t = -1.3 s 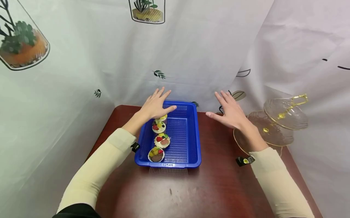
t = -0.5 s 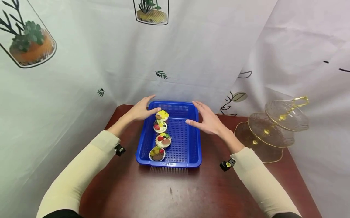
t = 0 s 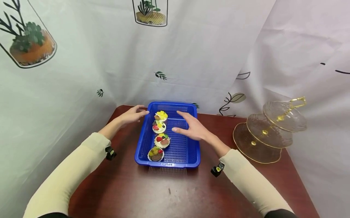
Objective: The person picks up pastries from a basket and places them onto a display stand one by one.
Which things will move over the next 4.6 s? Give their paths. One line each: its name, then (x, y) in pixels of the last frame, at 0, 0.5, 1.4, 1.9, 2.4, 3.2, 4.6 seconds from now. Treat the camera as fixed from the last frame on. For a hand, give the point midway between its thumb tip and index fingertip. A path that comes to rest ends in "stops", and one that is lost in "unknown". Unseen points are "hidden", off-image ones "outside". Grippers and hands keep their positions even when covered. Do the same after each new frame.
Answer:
white cream cupcake with strawberry and wafer: (162, 141) (162, 141) (162, 141) (163, 141) (162, 141) (163, 141) (184, 135)
left hand: (142, 109) (142, 117) (144, 121) stops
right hand: (173, 120) (164, 132) (160, 141) (160, 142) (159, 142) (159, 142) (182, 136)

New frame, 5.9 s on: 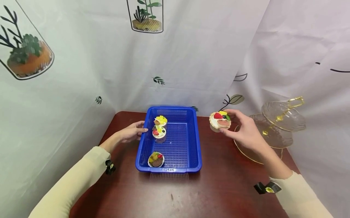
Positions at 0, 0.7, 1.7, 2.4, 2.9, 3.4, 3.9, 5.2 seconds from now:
white cream cupcake with strawberry and wafer: (220, 121) (243, 113) (286, 109) (307, 112) (312, 112) (306, 115) (300, 116) (298, 116)
right hand: (221, 122) (247, 115) (291, 111) (312, 112) (318, 114) (314, 115) (308, 117) (309, 115)

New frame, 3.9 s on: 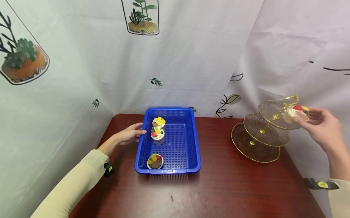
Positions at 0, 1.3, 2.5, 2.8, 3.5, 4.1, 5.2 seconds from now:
right hand: (304, 115) (305, 113) (275, 103) (258, 104) (226, 111) (210, 113) (178, 130)

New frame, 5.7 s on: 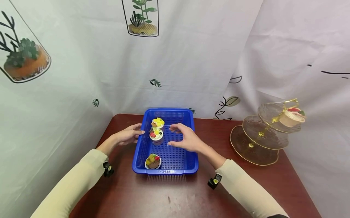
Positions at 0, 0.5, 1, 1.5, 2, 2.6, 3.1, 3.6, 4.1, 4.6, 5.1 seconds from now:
right hand: (166, 137) (158, 143) (153, 151) (150, 158) (147, 160) stops

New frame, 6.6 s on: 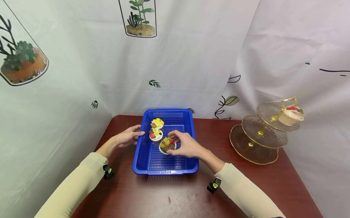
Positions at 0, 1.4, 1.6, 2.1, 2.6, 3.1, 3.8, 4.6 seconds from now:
chocolate cupcake with yellow fruit: (168, 145) (200, 132) (207, 128) (222, 125) (240, 115) (255, 110) (269, 110) (271, 111)
right hand: (164, 145) (200, 131) (208, 127) (225, 124) (244, 115) (260, 109) (277, 107) (279, 107)

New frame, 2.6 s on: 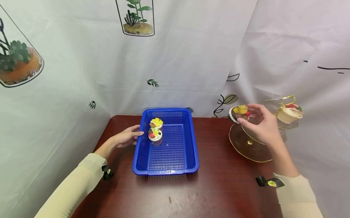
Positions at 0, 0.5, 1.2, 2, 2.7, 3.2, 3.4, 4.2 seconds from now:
chocolate cupcake with yellow fruit: (240, 114) (255, 109) (269, 108) (270, 109) stops
right hand: (244, 114) (260, 107) (276, 105) (278, 106) (277, 106) (277, 108) (279, 109) (272, 102)

